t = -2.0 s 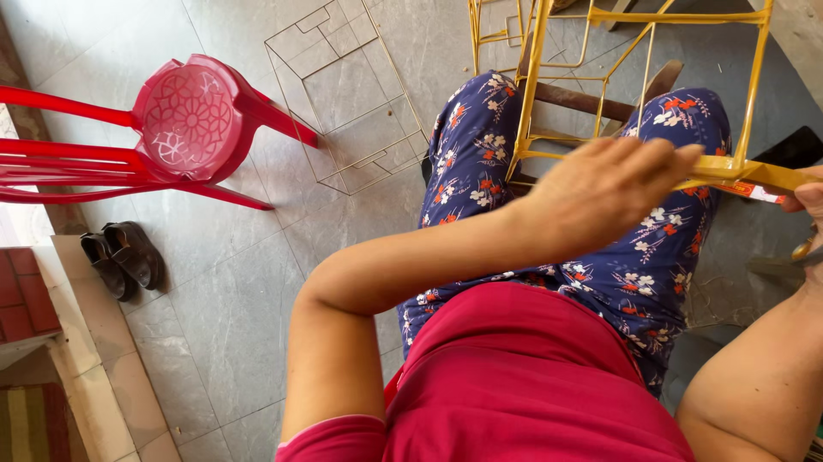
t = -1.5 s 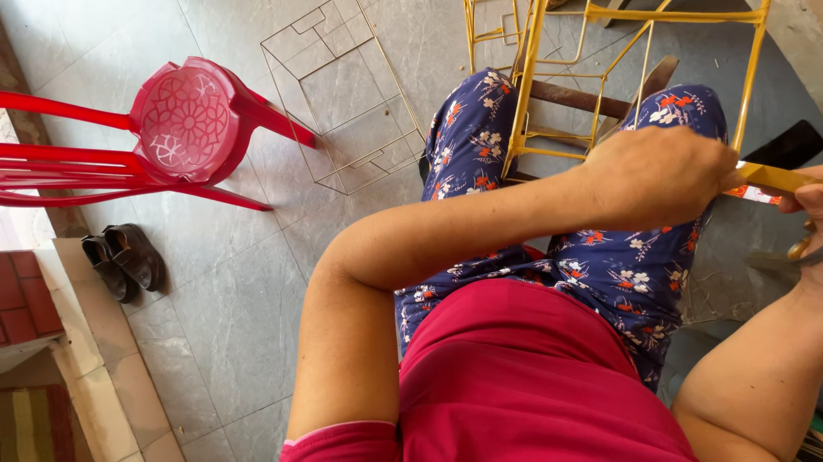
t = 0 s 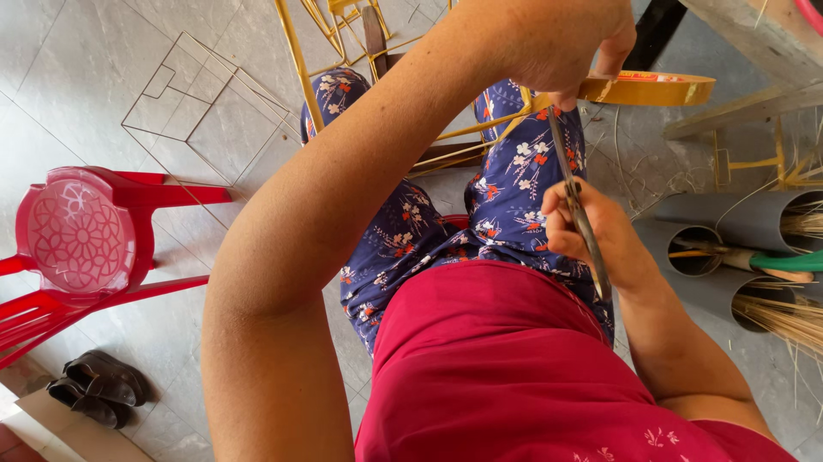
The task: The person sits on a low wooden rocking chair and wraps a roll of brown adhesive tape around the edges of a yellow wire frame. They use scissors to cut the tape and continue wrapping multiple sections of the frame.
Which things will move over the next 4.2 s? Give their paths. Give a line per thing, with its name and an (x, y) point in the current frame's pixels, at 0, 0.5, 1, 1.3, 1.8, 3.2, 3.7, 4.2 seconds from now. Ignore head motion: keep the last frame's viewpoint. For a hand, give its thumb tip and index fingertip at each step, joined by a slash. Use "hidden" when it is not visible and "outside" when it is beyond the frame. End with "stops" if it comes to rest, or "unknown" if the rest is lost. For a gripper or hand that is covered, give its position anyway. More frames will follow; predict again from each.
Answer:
roll of brown adhesive tape: (646, 89) (680, 31) outside outside (228, 67) (325, 62) (444, 98) (427, 45)
large metal scissors: (575, 199) (562, 173) (585, 98) (575, 95) (561, 94) outside outside outside
yellow taped wire frame: (411, 71) (411, 71) (417, 52) (406, 12) outside (456, 11) (435, 22) (435, 22)
left hand: (562, 112)/(592, 87) (599, 65)/(619, 43) outside (312, 45)/outside (283, 135)/(264, 102) (353, 93)/(347, 77) (390, 168)/(403, 119) (341, 48)/(326, 15)
right hand: (548, 242)/(547, 212) (541, 194)/(535, 184) (531, 96)/(567, 94) (519, 82)/(544, 66) (511, 113)/(527, 102) outside (497, 66)/(494, 22) (479, 45)/(482, 13)

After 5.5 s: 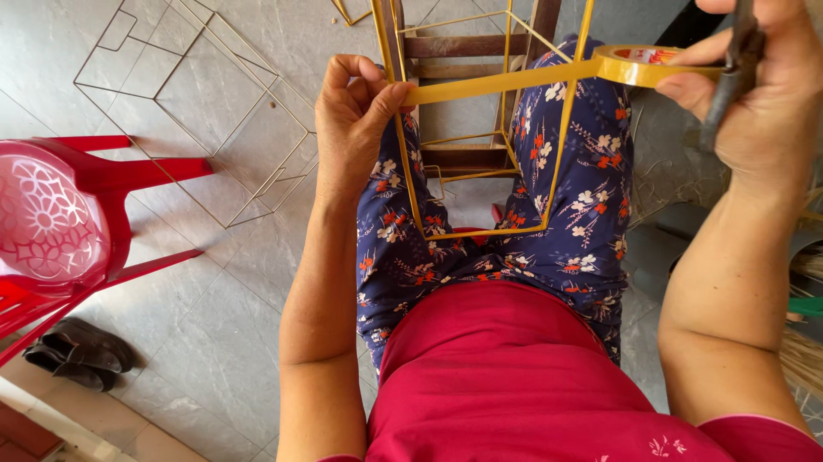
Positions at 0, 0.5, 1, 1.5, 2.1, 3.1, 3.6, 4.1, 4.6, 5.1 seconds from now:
roll of brown adhesive tape: (653, 65) (608, 58) (597, 55) (601, 45) (603, 55) (484, 97) (448, 113) (780, 18) (679, 18) (639, 24)
large metal scissors: (739, 58) (660, 73) (632, 85) (641, 68) (672, 54) (551, 45) (515, 61) outside (742, 17) (689, 59)
yellow taped wire frame: (482, 96) (480, 85) (485, 78) (491, 35) (479, 30) (523, 51) (487, 103) (471, 102) (476, 99) (483, 83)
left hand: (399, 85)/(377, 80) (391, 70)/(383, 65) (442, 91)/(471, 46) (551, 69)/(552, 23) (562, 83)/(540, 71) (412, 106)/(417, 90) (358, 123)/(357, 117) (339, 125)/(341, 131) (336, 127)/(320, 120) (372, 111)/(365, 106)
right hand: (664, 95)/(732, 19) (604, 83)/(650, 41) (582, 94)/(625, 62) (587, 91)/(624, 59) (611, 85)/(643, 54) (488, 103)/(526, 35) (477, 137)/(491, 63) (734, 40)/(768, 23) (688, 34)/(722, 7) (672, 29)/(683, 10)

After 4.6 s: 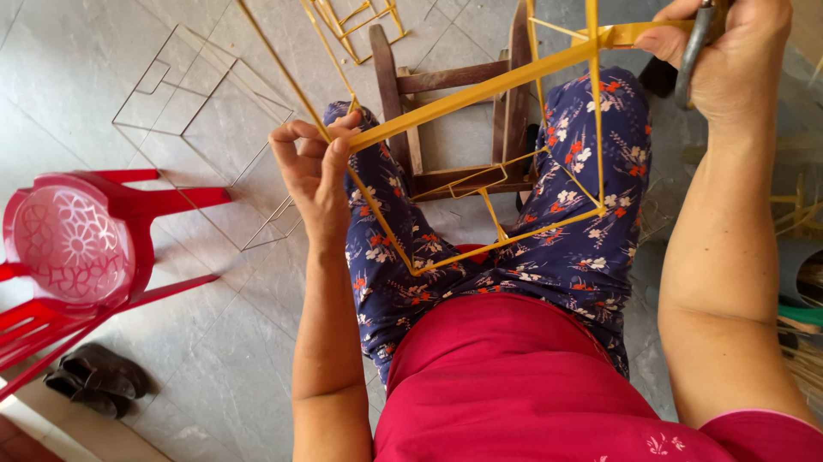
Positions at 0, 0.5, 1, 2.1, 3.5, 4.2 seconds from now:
roll of brown adhesive tape: (647, 36) (616, 46) (599, 58) (597, 59) (656, 49) (488, 140)
large metal scissors: (702, 32) (665, 74) (642, 94) (645, 94) hidden (581, 83)
yellow taped wire frame: (463, 109) (472, 94) (461, 76) (476, 38) (487, 102) (476, 144)
left hand: (341, 141)/(328, 136) (374, 127)/(367, 123) (362, 124)/(361, 90) (579, 32)/(568, 5) (576, 100)/(546, 101) (396, 153)/(368, 128)
right hand: (656, 49)/(684, 25) (646, 48)/(654, 32) (630, 55)/(620, 60) (630, 50)/(626, 58) (654, 60)/(642, 61) (515, 152)/(534, 73)

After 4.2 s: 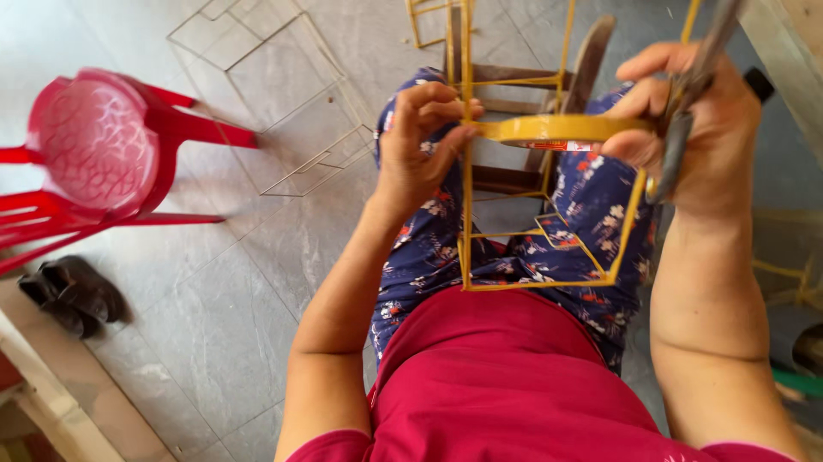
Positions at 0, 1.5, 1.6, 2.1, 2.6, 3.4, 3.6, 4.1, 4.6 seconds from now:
roll of brown adhesive tape: (572, 131) (654, 146) (637, 149) (617, 161) (633, 153) (679, 92) (667, 91) (645, 86) (671, 82)
large metal scissors: (687, 92) (762, 138) (745, 147) (695, 177) (709, 168) (818, 54) (803, 50) (651, 216) (613, 189)
yellow taped wire frame: (553, 135) (537, 137) (537, 140) (559, 136) (539, 135) (515, 62) (511, 66) (500, 88) (501, 101)
left hand: (473, 126)/(455, 95) (475, 136)/(458, 136) (472, 136)/(458, 134) (515, 130)/(535, 83) (595, 125)/(608, 112) (611, 80)/(643, 77) (594, 83)/(628, 75) (584, 89)/(602, 79) (593, 96)/(619, 76)
right hand: (604, 143)/(638, 77) (694, 155)/(716, 121) (679, 161)/(700, 130) (629, 186)/(645, 166) (653, 172)/(670, 155) (732, 83)/(773, 44) (721, 82)/(767, 44) (619, 251)/(616, 210) (587, 222)/(578, 192)

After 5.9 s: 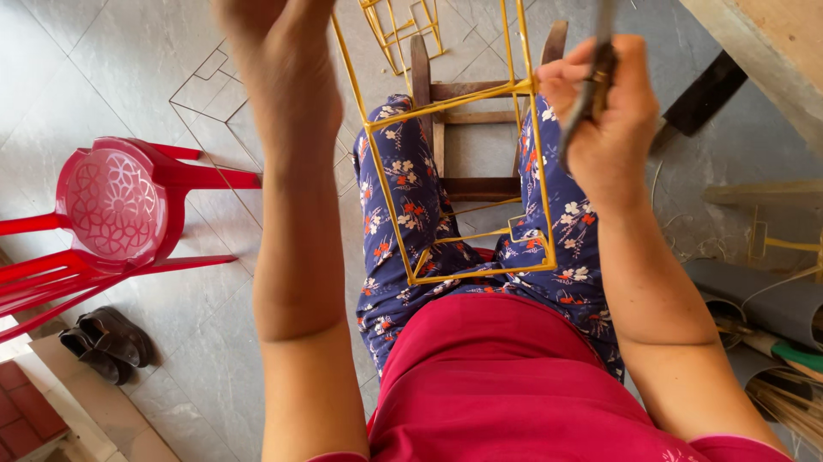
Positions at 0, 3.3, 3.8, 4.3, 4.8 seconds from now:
roll of brown adhesive tape: hidden (280, 176) (243, 178) (293, 149) (145, 137)
large metal scissors: (598, 71) outside (413, 117) (446, 118) (449, 105)
yellow taped wire frame: (450, 115) outside (388, 18) stops
bare thin wire frame: (219, 100) (219, 100) (219, 100) (236, 129) (207, 183)
left hand: outside (318, 186)/(300, 181) (273, 174)/(255, 175) (307, 157)/(292, 147) (190, 154)/(167, 143)
right hand: (546, 78)/(574, 73) outside (390, 126)/(395, 122) (421, 123)/(426, 120) (424, 110)/(427, 105)

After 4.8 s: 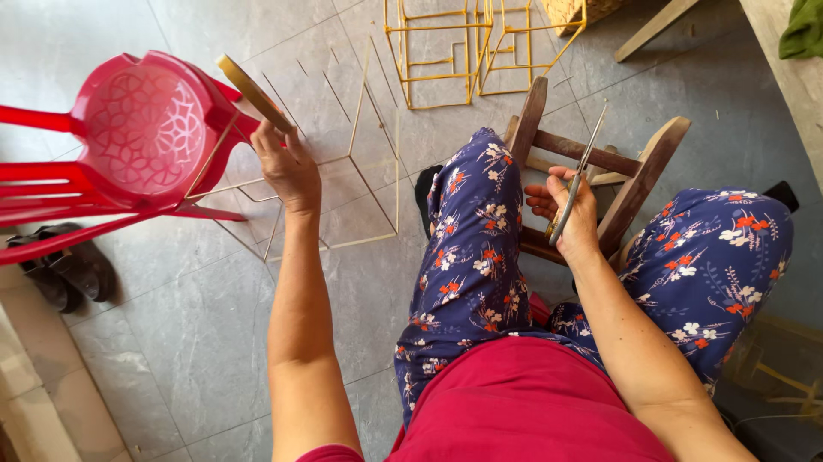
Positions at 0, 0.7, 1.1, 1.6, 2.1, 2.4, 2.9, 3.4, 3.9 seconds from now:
roll of brown adhesive tape: (255, 94) outside outside outside outside outside (588, 177) (685, 346) (641, 265)
large metal scissors: (579, 173) (629, 198) outside outside outside outside outside outside (806, 299)
bare thin wire frame: (296, 160) (202, 245) (606, 257) (674, 237) (632, 232) (655, 235) (676, 221) stops
left hand: (292, 126)/(277, 108) (193, 209)/(132, 204) (813, 199)/outside outside (784, 338)/outside (800, 306)/outside (610, 277)/(604, 222) (574, 341)/(616, 310) (499, 186)/(517, 159)
right hand: (553, 170)/(550, 163) (592, 217)/(586, 185) outside outside (805, 319)/(801, 326) outside outside (790, 395)/(755, 308) (723, 324)/(716, 253)

